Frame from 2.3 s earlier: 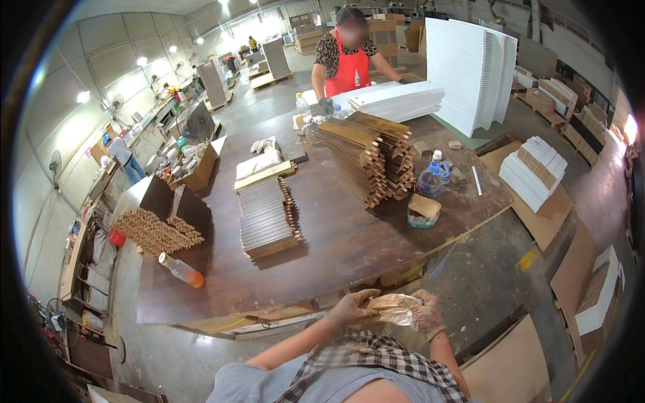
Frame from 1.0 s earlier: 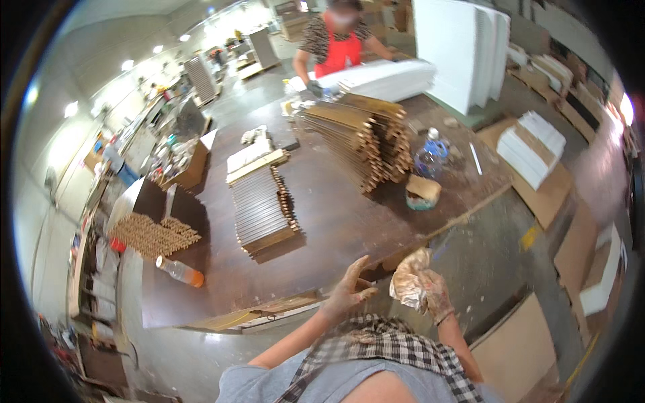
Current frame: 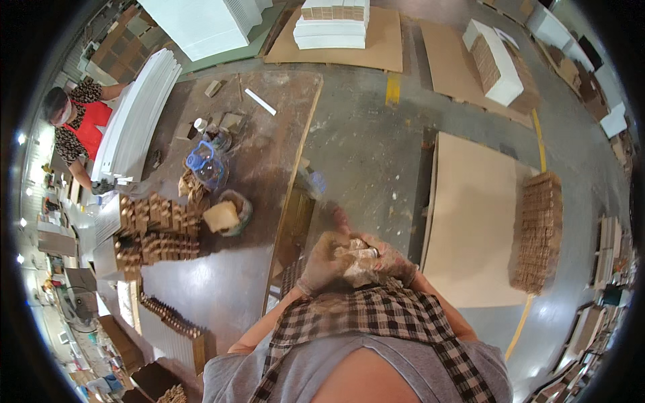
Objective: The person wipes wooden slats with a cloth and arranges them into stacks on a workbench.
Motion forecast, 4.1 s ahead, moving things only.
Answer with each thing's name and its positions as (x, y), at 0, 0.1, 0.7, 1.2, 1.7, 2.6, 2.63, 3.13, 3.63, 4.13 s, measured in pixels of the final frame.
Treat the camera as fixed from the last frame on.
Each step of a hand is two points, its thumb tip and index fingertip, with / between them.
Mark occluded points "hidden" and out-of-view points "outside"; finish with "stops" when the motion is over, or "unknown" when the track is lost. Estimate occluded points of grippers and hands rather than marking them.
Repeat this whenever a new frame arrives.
stained white cloth: (359, 261) (361, 242) (370, 126) (392, 84) (384, 91) (352, 76) (352, 76) (351, 69) (304, 94) hidden
cardboard box of rags: hidden hidden hidden (231, 122) (231, 122) hidden hidden hidden hidden (208, 153)
left hand: (352, 257)/(346, 243) (353, 236)/(348, 215) (342, 106)/(336, 94) (304, 95)/(303, 90) (306, 103)/(304, 100) (313, 95)/(310, 94) (313, 96)/(310, 95) (318, 87)/(314, 85) (271, 90)/(269, 86) (279, 86)/(276, 83)
right hand: (362, 263)/(353, 240) (364, 248)/(357, 229) (370, 122)/(369, 123) (389, 77)/(387, 80) (379, 87)/(372, 92) (343, 72)/(336, 76) (342, 72)/(335, 76) (341, 68)/(340, 69) (301, 97)/(298, 100) (234, 156)/(225, 165)

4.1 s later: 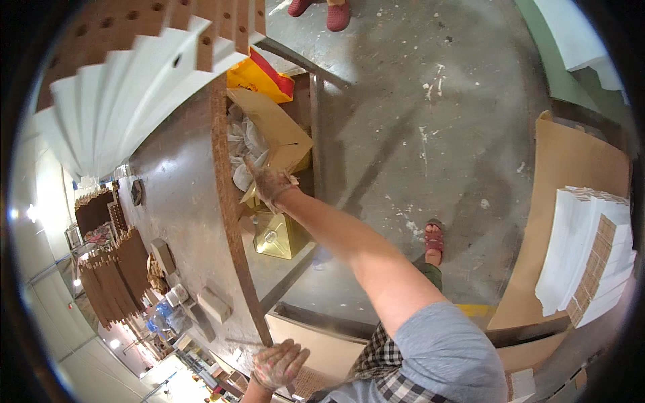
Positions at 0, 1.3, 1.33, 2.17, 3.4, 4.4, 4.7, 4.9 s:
stained white cloth: hidden hidden hidden hidden (473, 269) (288, 401) (263, 394) (239, 386)
cardboard box of rags: (267, 144) (413, 238) (418, 245) (308, 171) hidden hidden hidden hidden
left hand: (298, 356)/(306, 351) (421, 260)/(415, 240) (427, 260)/(422, 244) (353, 331)/(349, 318) (384, 341)/(383, 330) (287, 399)/(285, 389) (260, 391)/(258, 381) (240, 381)/(237, 371)
right hand: (277, 197)/(268, 179) (453, 274)/(451, 268) (458, 281)/(457, 275) (337, 199)/(333, 198) (475, 248)/(471, 251) outside/(274, 395) (252, 400)/(253, 391) (226, 395)/(224, 385)

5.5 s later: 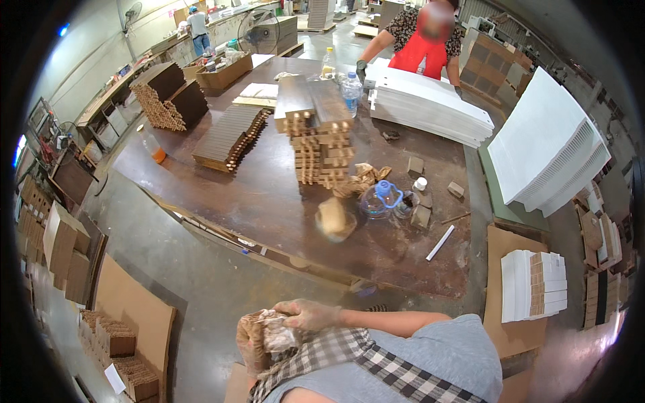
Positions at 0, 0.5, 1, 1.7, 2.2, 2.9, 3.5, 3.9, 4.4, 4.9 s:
stained white cloth: (274, 331) (222, 281) (186, 216) (180, 182) (197, 180) (210, 199) (232, 199) (223, 197) stops
left hand: (257, 322)/(260, 315) (199, 268)/(210, 264) (175, 226)/(172, 217) (179, 184)/(193, 178) (193, 187)/(209, 177) (209, 194)/(213, 192) (218, 195)/(229, 191) (216, 194)/(226, 190) (215, 196)/(222, 195) (216, 199)/(226, 198)
right hand: (284, 325)/(271, 315) (231, 272)/(232, 271) (190, 205)/(192, 207) (181, 178)/(186, 178) (193, 181)/(207, 177) (211, 203)/(219, 195) (232, 197)/(236, 197) (221, 195)/(224, 196) (223, 193)/(224, 193) (220, 195)/(229, 189)

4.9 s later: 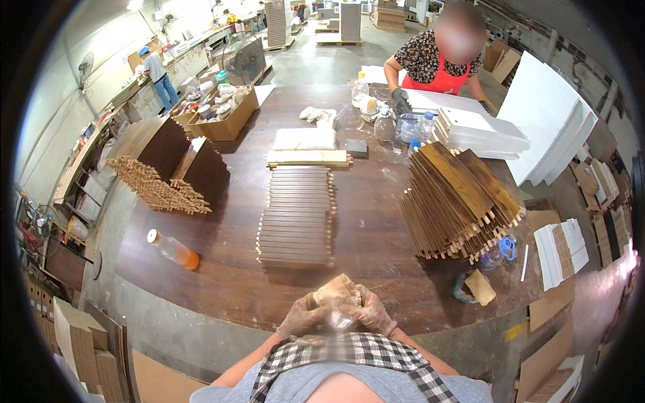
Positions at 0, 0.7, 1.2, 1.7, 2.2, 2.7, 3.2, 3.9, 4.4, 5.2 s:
stained white cloth: (339, 300) (348, 291) (329, 295) (312, 302) (286, 301) (375, 270) (344, 270) (340, 266) (356, 285) (315, 292)
left hand: (330, 309)/(330, 298) (314, 295)/(317, 291) (322, 297)/(325, 288) (311, 301)/(310, 297) (286, 313)/(291, 298) (272, 283)/(252, 255) (284, 268)/(262, 234) (281, 269)/(263, 236) (270, 280)/(251, 254) (292, 282)/(294, 276)
right hand: (341, 306)/(340, 290) (361, 282)/(354, 281) (334, 302)/(329, 288) (316, 309)/(321, 294) (288, 300)/(292, 286) (372, 270)/(385, 250) (341, 271)/(350, 254) (325, 277)/(342, 244) (350, 278)/(356, 266) (322, 287)/(321, 275)

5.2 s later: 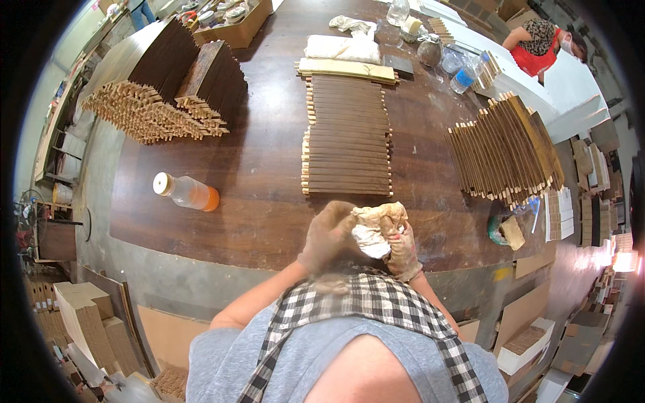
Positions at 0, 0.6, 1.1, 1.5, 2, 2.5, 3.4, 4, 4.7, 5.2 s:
stained white cloth: (377, 228) (390, 219) (378, 242) (386, 217) (379, 233) (400, 226) (384, 233) (385, 198) (370, 219) (490, 246)
brown wooden slats with dowel ends: (348, 192) (348, 192) (348, 192) (348, 192) (348, 192) (348, 192) (353, 222) (360, 236) (345, 212) (368, 226)
left hand: (354, 217)/(353, 210) (327, 204)/(332, 201) (355, 233)/(357, 234) (353, 232)/(355, 214) (216, 214)/(196, 216) (254, 225)/(237, 213) (333, 242)/(330, 227) (361, 249)/(366, 233) (320, 194)/(351, 200) (341, 196)/(370, 206)
right hand: (383, 221)/(379, 207) (401, 213)/(394, 200) (382, 230)/(375, 219) (382, 216)/(390, 202) (394, 212)/(381, 209) (404, 217)/(412, 199) (390, 222)/(393, 209) (383, 201)/(381, 193) (347, 231)/(362, 211) (488, 237)/(497, 227)

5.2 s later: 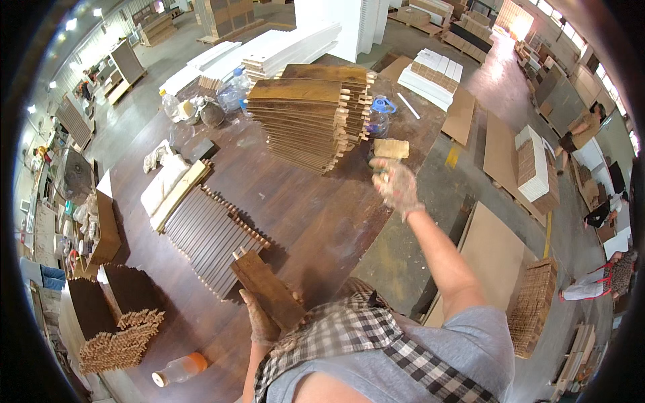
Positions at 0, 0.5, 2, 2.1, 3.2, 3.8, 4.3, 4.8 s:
stained white cloth: (382, 181) hidden hidden hidden (239, 270) (263, 234) (267, 257) (272, 280)
brown wooden slats with dowel ends: (268, 290) (286, 280) (260, 302) (261, 300) (250, 305) (231, 312) (217, 302) (212, 304)
tan sponge pad: (391, 148) (389, 145) hidden hidden (219, 284) (240, 246) (241, 323) (253, 291)
left hand: (236, 291)/(267, 270) (252, 281)/(296, 274) (276, 303)/(250, 284) (277, 303)/(252, 283) (232, 305)/(257, 286) (212, 311)/(239, 289) (201, 304)/(220, 281) (195, 308)/(215, 281)
right hand: (372, 179)/(371, 164) (389, 150)/(391, 135) (230, 292)/(226, 268) (229, 293)/(225, 270) (234, 286)/(213, 263) (250, 250)/(242, 230) (257, 316)/(240, 309) (272, 290)/(251, 281)

